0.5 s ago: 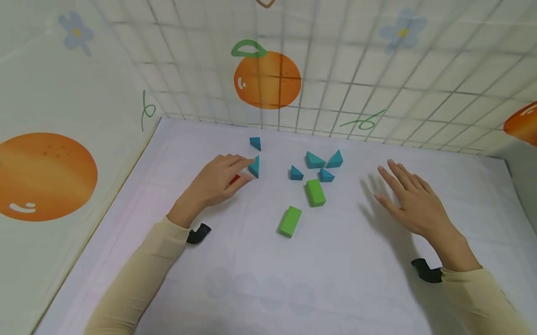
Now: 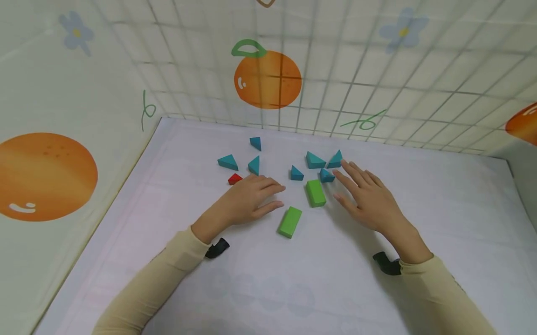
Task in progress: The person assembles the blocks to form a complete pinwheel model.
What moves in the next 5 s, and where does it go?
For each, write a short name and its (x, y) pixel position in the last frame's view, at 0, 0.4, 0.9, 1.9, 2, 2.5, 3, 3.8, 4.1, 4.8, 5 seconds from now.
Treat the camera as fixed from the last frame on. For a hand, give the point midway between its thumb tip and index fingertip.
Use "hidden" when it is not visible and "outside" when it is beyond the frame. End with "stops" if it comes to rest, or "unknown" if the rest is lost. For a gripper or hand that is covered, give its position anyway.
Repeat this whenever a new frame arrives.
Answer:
green rectangular block: (315, 193) (315, 193) (314, 193) (315, 193) (315, 193) (313, 192) (307, 192) (300, 193) (300, 193) (293, 192) (292, 192)
left hand: (281, 198) (290, 214) (293, 226) (289, 225) (289, 226) (290, 226) (289, 226) (284, 226) stops
right hand: (334, 184) (318, 186) (312, 190) (315, 197) (316, 198) (313, 198) (308, 197) (302, 199) (303, 200) (298, 202) (297, 202)

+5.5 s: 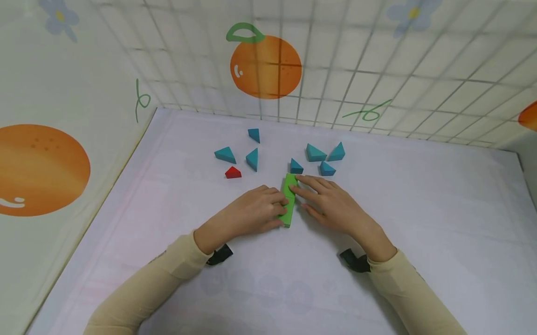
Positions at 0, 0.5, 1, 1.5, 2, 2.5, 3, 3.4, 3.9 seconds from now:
right hand: (295, 198) (294, 198) (294, 198) (294, 198) (294, 198) (294, 198) (294, 198) (294, 197) (299, 186)

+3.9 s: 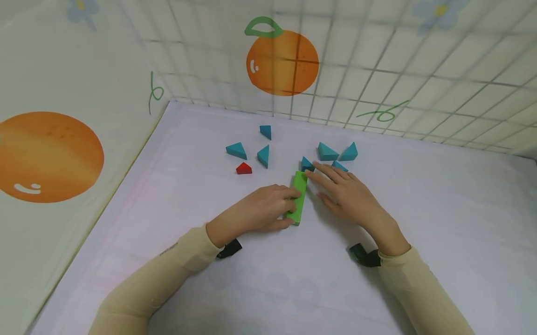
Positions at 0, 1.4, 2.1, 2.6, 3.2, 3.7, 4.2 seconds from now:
right hand: (311, 185) (305, 171) (304, 172) (303, 173) stops

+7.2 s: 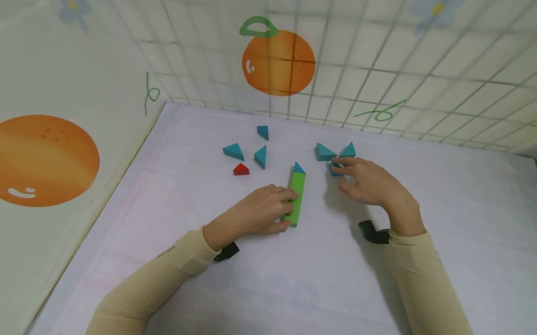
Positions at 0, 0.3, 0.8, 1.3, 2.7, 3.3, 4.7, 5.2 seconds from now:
small blue triangular block: (336, 169) (347, 169) (352, 167) stops
large teal triangular block: (325, 153) (325, 153) (325, 153) (324, 152) (317, 155) (313, 156) (309, 162) (307, 164)
right hand: (337, 176) (345, 175) (337, 161) (326, 161) (319, 164) (317, 165) (312, 171) (311, 172)

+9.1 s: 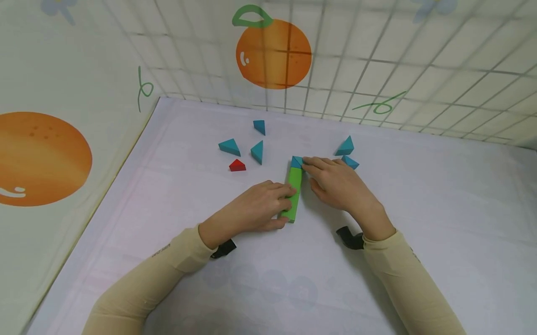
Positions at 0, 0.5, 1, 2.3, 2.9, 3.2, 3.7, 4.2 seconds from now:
small blue triangular block: (350, 162) (350, 162) hidden (321, 155) (318, 153) (316, 153) (314, 153) (307, 153)
right hand: (305, 172) (305, 173) (316, 168) (323, 166) (320, 162) (319, 162) (316, 163) (310, 163)

